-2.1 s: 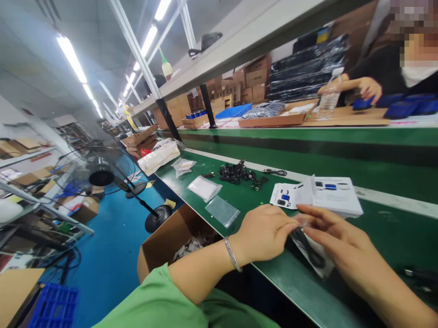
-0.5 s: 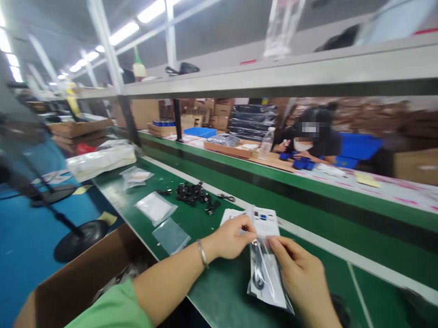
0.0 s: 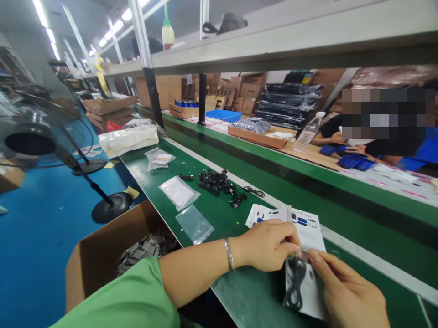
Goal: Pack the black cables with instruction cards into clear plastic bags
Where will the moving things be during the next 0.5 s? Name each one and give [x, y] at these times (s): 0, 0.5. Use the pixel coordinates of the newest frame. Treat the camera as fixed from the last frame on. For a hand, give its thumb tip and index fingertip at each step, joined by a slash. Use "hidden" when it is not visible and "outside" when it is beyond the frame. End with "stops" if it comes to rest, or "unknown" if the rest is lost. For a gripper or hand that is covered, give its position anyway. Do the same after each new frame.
left hand: [297, 246]/[292, 250] [318, 267]/[299, 254]

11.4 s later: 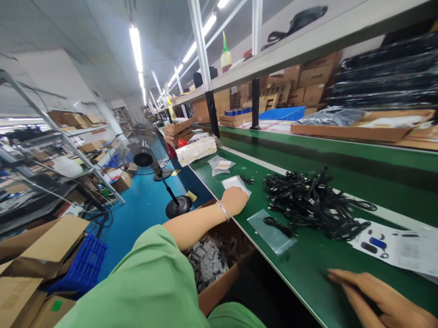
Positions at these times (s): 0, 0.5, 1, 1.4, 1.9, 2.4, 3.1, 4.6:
pack of clear plastic bags: [235, 185] [240, 188] [250, 194] [237, 193] [239, 193] [233, 193] stops
stack of clear plastic bags: hidden hidden hidden hidden [257, 209] [263, 207] [272, 229] [282, 232]
left hand: [247, 205]/[244, 198] [241, 193]/[238, 195] [252, 200]/[249, 202] [258, 206]/[258, 207] [250, 217]/[271, 190] [247, 203]/[261, 193] [259, 227]/[275, 203] [284, 238]/[282, 237]

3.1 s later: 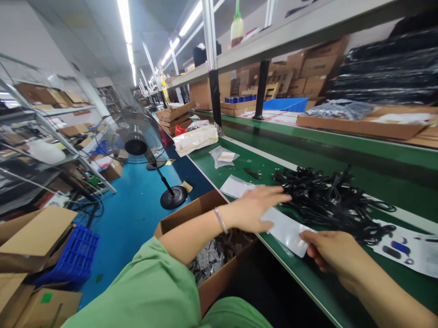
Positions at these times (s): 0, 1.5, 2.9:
stack of clear plastic bags: [286, 230] [298, 234] [299, 236]
left hand: [269, 226]/[287, 200] [295, 238]/[293, 236] outside
right hand: [297, 229]/[308, 246] [346, 245]/[337, 241] [425, 322]/outside

